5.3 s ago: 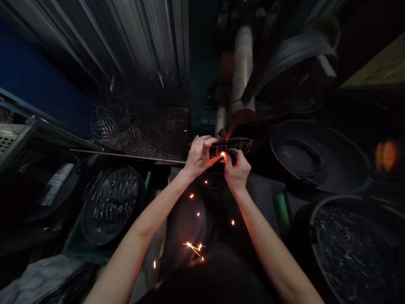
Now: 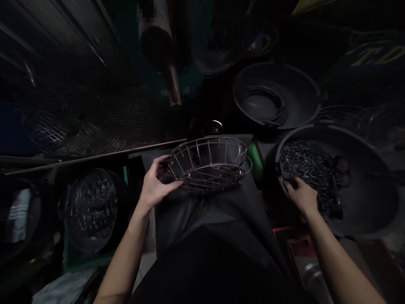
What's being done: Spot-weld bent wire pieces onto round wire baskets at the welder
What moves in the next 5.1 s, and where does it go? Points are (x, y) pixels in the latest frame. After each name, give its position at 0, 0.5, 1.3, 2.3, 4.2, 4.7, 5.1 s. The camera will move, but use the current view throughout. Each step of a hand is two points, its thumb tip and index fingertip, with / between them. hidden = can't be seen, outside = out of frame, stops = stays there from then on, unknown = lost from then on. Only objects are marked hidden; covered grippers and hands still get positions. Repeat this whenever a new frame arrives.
round wire basket: (206, 164) (211, 164) (212, 163) (208, 165) (197, 156) (199, 158) (198, 161)
bent wire piece: hidden (261, 169) (249, 168) (243, 169) hidden hidden hidden
left hand: (182, 182)/(169, 157) (186, 183)/(172, 157) (188, 180)/(175, 153) (185, 181)/(172, 156) (180, 169)/(178, 146) (185, 174)/(186, 147) (177, 174)/(184, 149)
right hand: (284, 182)/(286, 182) (267, 165)/(268, 177) (251, 166)/(253, 172) (244, 168)/(246, 175) (302, 180)/(319, 188) unknown

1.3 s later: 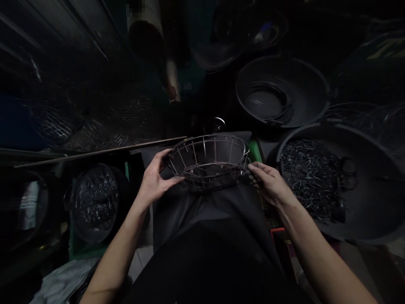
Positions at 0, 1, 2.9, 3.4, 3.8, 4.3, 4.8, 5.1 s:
round wire basket: (208, 161) (205, 163) (194, 154) (196, 156) (196, 159) (193, 154) (183, 149) (180, 146)
bent wire piece: hidden hidden hidden hidden hidden (210, 161) (186, 145) (184, 142)
left hand: (184, 177)/(172, 150) (181, 179)/(169, 153) (176, 166)/(174, 143) (183, 171)/(183, 144) (174, 171)/(181, 146) (175, 164)/(182, 144) (172, 157)/(178, 138) (171, 153)/(177, 135)
right hand: (248, 165)/(251, 171) (241, 167)/(243, 173) (303, 180)/(321, 189) unknown

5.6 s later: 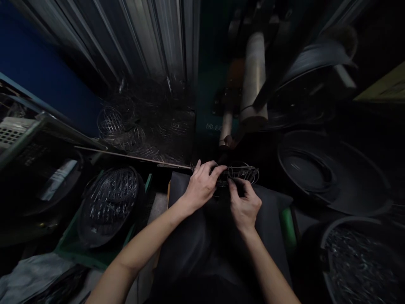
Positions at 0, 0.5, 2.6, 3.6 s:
round wire basket: (228, 175) (229, 162) (231, 193) (226, 162)
bent wire piece: (229, 174) (230, 163) hidden hidden
left hand: (211, 181)/(224, 167) (214, 167)/(225, 155) (216, 200)/(213, 173) (208, 169)/(207, 151)
right hand: (231, 182)/(231, 181) (232, 169)/(231, 168) (341, 265)/(344, 275) (230, 164)/(230, 165)

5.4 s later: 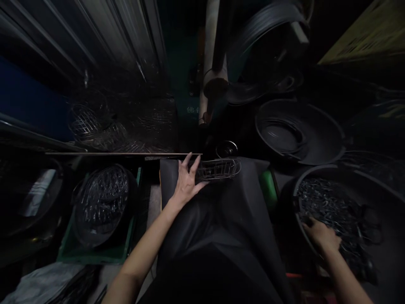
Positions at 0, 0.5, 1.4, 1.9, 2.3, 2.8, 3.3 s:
round wire basket: (215, 170) (211, 173) (215, 170) (206, 158) (206, 145) (206, 137) (205, 134)
bent wire piece: hidden hidden (246, 181) (212, 151) (208, 143) (209, 135) (207, 132)
left hand: (206, 181)/(201, 158) (213, 184)/(216, 164) (201, 177)/(212, 157) (196, 166)/(207, 147) (194, 155)/(202, 137) (194, 147)/(203, 129) (194, 144)/(202, 125)

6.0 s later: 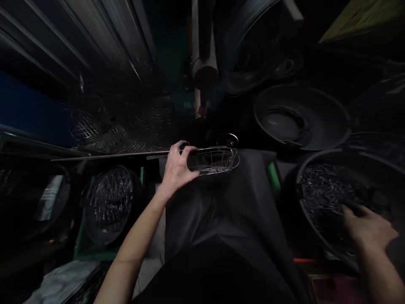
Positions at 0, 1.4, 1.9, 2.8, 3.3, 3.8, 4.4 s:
round wire basket: (211, 160) (204, 138) (206, 131) (205, 126) (208, 129) (187, 175) (185, 184)
bent wire piece: hidden (204, 137) (206, 130) (205, 127) hidden hidden hidden
left hand: (198, 169)/(197, 149) (199, 149)/(196, 131) (200, 141)/(196, 123) (199, 135)/(195, 119) (203, 139)/(195, 122) (168, 195)/(165, 188) (133, 199)/(126, 185)
right hand: (343, 201)/(358, 211) (206, 142)/(207, 142) (207, 135)/(208, 134) (205, 131)/(207, 131) (239, 149)/(246, 140) (253, 162)/(252, 160) (202, 170)/(204, 168)

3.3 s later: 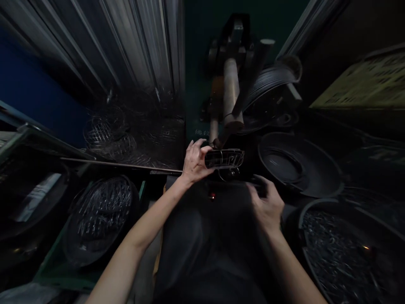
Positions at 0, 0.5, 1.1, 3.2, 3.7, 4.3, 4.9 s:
round wire basket: (221, 159) (196, 198) (187, 206) (264, 151) (247, 175) (244, 173) (271, 165)
left hand: (215, 167)/(211, 151) (173, 216)/(172, 207) (138, 213)/(131, 197) (199, 136)/(213, 139) (204, 140)/(207, 138) (203, 138)/(205, 136) (208, 143)/(217, 144)
right hand: (248, 183)/(254, 176) (259, 197)/(257, 195) (207, 195)/(209, 193) (319, 116)/(320, 129) (300, 182)/(298, 177) (268, 205)/(271, 206) (303, 174)/(318, 178)

